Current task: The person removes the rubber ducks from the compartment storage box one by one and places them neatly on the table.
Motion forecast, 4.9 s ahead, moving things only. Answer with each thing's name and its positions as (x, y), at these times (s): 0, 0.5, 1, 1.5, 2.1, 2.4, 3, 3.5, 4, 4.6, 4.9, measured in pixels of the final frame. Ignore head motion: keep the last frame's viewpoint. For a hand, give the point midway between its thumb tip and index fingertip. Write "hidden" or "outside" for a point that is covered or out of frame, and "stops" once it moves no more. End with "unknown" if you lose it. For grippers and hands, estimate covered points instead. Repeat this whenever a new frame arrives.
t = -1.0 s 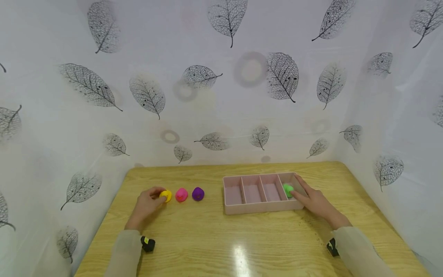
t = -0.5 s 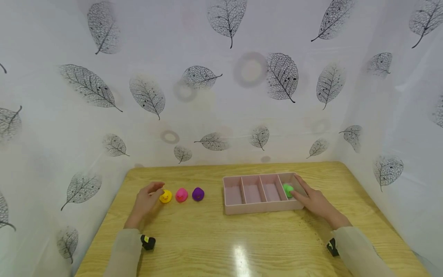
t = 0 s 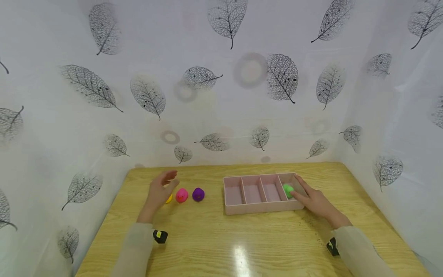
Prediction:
left hand: (177, 176) (204, 171) (237, 173) (259, 179) (275, 182) (280, 183) (289, 184) (291, 188) stops

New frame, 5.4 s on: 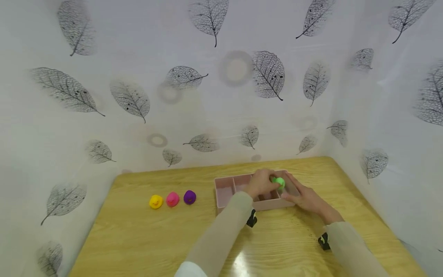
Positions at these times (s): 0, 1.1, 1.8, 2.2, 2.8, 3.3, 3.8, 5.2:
green rubber duck: (279, 183) (268, 177) (256, 173) (245, 171) (227, 174) (211, 177) (194, 177) (153, 188)
left hand: (280, 182) (271, 175) (257, 170) (249, 170) (228, 172) (212, 176) (194, 176) (150, 188)

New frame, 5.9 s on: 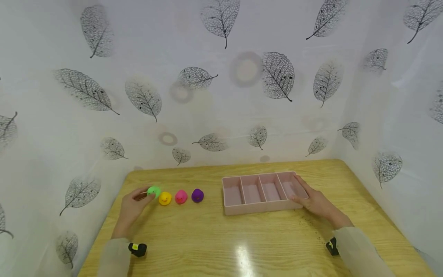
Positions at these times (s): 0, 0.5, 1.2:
left hand: (152, 190) (149, 196) (149, 199)

